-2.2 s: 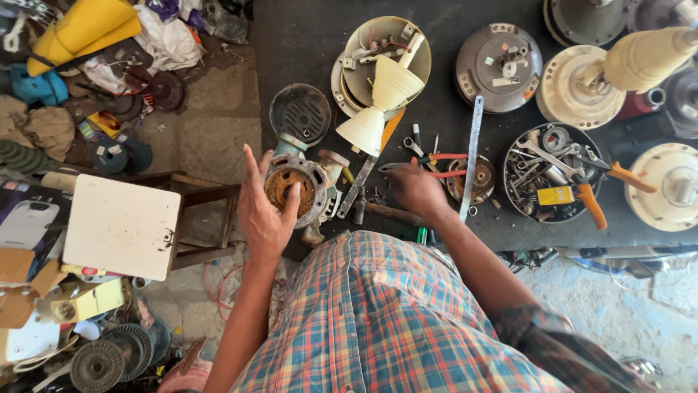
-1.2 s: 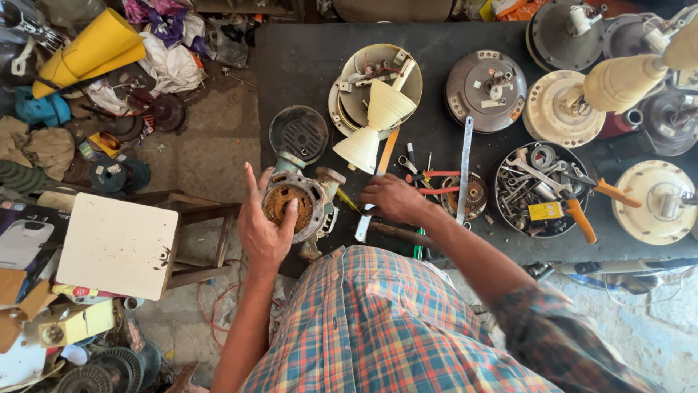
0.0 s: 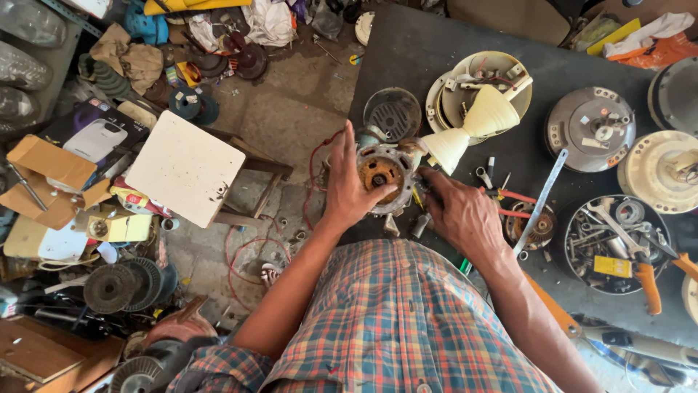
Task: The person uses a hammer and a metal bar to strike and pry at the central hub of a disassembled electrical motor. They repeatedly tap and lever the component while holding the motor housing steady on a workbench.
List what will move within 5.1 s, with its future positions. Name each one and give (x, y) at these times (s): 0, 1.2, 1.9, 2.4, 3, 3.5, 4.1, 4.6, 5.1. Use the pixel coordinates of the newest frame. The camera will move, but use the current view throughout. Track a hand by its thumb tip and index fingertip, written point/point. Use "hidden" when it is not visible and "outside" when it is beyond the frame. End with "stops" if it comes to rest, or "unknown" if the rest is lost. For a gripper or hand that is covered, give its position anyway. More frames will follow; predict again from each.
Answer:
rusty round motor pump housing: (383, 179) (381, 182) (381, 183) (384, 188) (384, 193) (385, 199) stops
orange hacksaw blade: (529, 284) (468, 313) (459, 295) (463, 302) (467, 294) (471, 287) (476, 282) (492, 278) (491, 266)
left hand: (396, 186)/(344, 125) (392, 192)/(355, 112) (394, 198)/(357, 118) (395, 204)/(363, 123) (394, 211)/(370, 125) (390, 215)/(375, 128) stops
right hand: (424, 195)/(421, 168) (405, 199)/(411, 178) (405, 196)/(414, 174) (411, 202)/(419, 181) (411, 206)/(419, 182) (408, 207)/(413, 183) stops

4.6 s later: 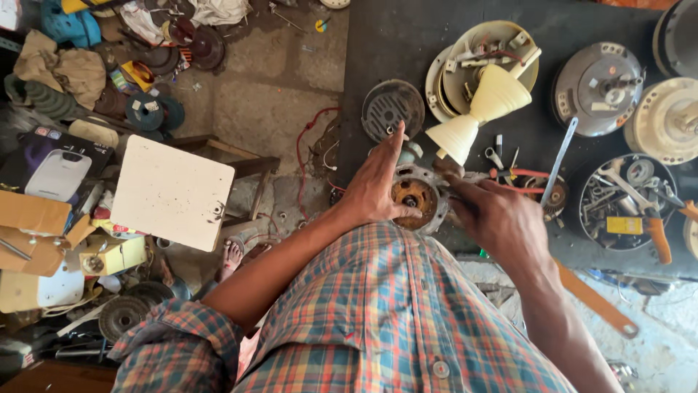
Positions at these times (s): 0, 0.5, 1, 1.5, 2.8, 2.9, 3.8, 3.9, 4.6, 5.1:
rusty round motor pump housing: (414, 201) (414, 199) (414, 201) (414, 200) (412, 198) (412, 198) (410, 192) (412, 196) (409, 188) (407, 172)
orange hacksaw blade: (565, 277) (561, 265) (557, 277) (551, 276) (547, 261) (541, 260) (529, 256) (538, 273) (534, 285) (544, 283)
left hand: (419, 215)/(399, 124) (420, 216)/(403, 124) (420, 215)/(402, 122) (418, 217)/(404, 121) (419, 216)/(403, 118) (420, 216)/(404, 117) (419, 214)/(401, 116) (419, 217)/(402, 115) (415, 201)/(386, 115) (408, 185)/(398, 97)
right hand: (447, 201)/(447, 178) (447, 199)/(443, 176) (442, 198)/(439, 176) (442, 199)/(439, 175) (430, 193)/(425, 166) (429, 192)/(425, 163) (429, 192)/(427, 166) (428, 189)/(425, 161) (433, 191)/(437, 167) (443, 191)/(441, 159)

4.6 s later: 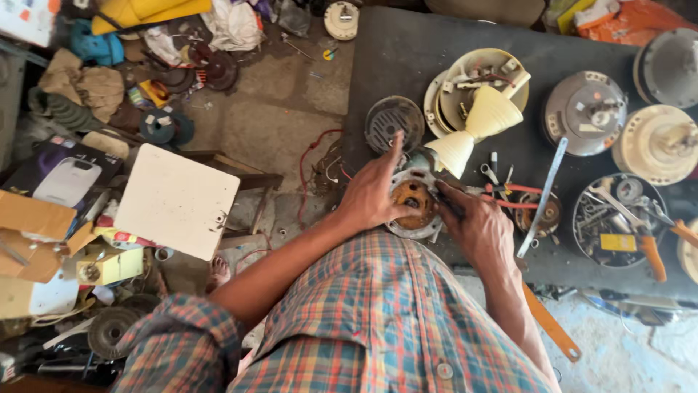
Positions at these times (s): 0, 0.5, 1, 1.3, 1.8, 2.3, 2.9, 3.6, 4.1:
rusty round motor pump housing: (412, 203) (410, 188) (410, 183) (412, 188) (410, 194) (411, 196) (406, 193) (404, 190) (401, 191)
orange hacksaw blade: (532, 302) (542, 300) (559, 266) (554, 249) (550, 253) (558, 248) (554, 245) (549, 240) (542, 248)
left hand: (418, 216)/(393, 133) (411, 201)/(405, 117) (412, 180)/(385, 131) (415, 188)/(392, 128) (413, 192)/(395, 129) (409, 193)/(400, 125) (409, 194)/(410, 121) (401, 190)/(403, 120) (398, 190)/(404, 118)
right hand: (435, 206)/(439, 184) (445, 207)/(444, 176) (450, 193)/(448, 172) (445, 183)/(441, 162) (443, 188)/(439, 167) (442, 192)/(435, 170) (438, 191)/(434, 170) (435, 190)/(427, 168) (425, 190)/(420, 170)

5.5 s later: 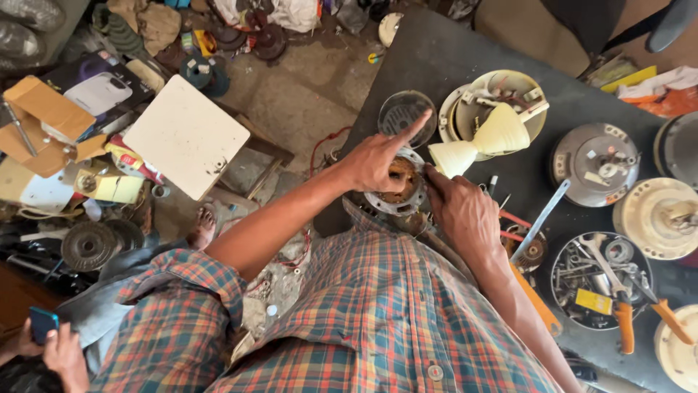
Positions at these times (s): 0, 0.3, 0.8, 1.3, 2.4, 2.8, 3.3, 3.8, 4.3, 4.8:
orange hacksaw blade: (520, 281) (523, 280) (523, 279) (520, 269) (521, 271) (523, 276) (520, 257) (522, 271) (526, 259) (527, 267)
left hand: (402, 185)/(426, 109) (401, 185)/(423, 111) (405, 186)/(427, 111) (402, 185)/(427, 112) (397, 185)/(431, 114) (397, 186)/(430, 111) (399, 187)/(428, 113) (397, 189)/(431, 117) (394, 186)/(427, 113) (402, 183)/(378, 114)

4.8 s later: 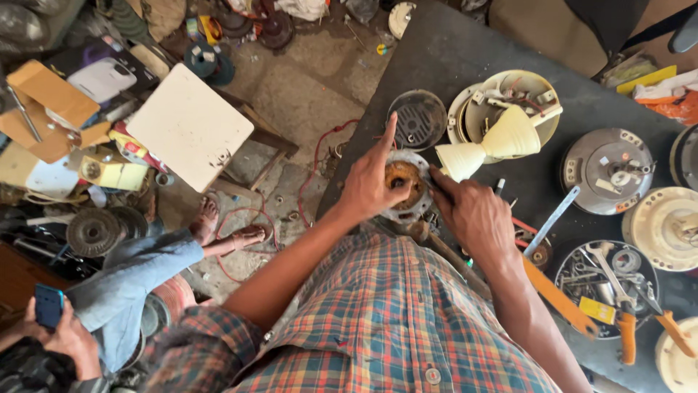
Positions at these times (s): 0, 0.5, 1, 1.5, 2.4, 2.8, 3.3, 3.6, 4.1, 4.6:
orange hacksaw blade: (534, 276) (538, 266) (530, 253) (541, 271) (533, 282) (531, 281) (539, 289) (537, 294) (534, 290) (534, 284)
left hand: (410, 185)/(389, 115) (409, 184)/(404, 107) (407, 187)/(408, 109) (409, 186)/(408, 105) (404, 186)/(402, 106) stops

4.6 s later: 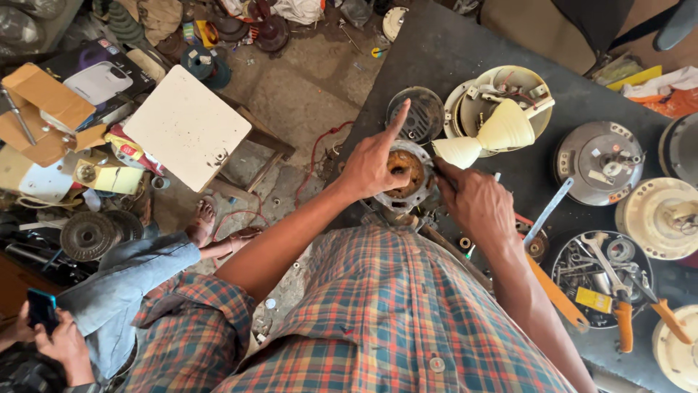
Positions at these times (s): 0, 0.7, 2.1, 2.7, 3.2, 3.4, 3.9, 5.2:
rusty round motor pump housing: (404, 176) (405, 181) (407, 180) (406, 181) (409, 180) (406, 181) (408, 179) (417, 192)
orange hacksaw blade: (538, 274) (542, 285) (532, 254) (527, 255) (534, 255) (543, 258) (533, 246) (553, 276)
left hand: (410, 175)/(404, 100) (411, 180)/(406, 99) (411, 182)/(410, 104) (412, 182)/(422, 104) (416, 181)/(390, 111) (409, 178)/(397, 107) (416, 177)/(399, 105) (423, 195)/(393, 122)
right hand: (442, 187)/(442, 169) (440, 186)/(439, 167) (435, 182)/(436, 164) (430, 173)/(430, 154) (433, 178)/(433, 158) (434, 180)/(434, 160) (435, 173)/(435, 155) (450, 196)/(451, 175)

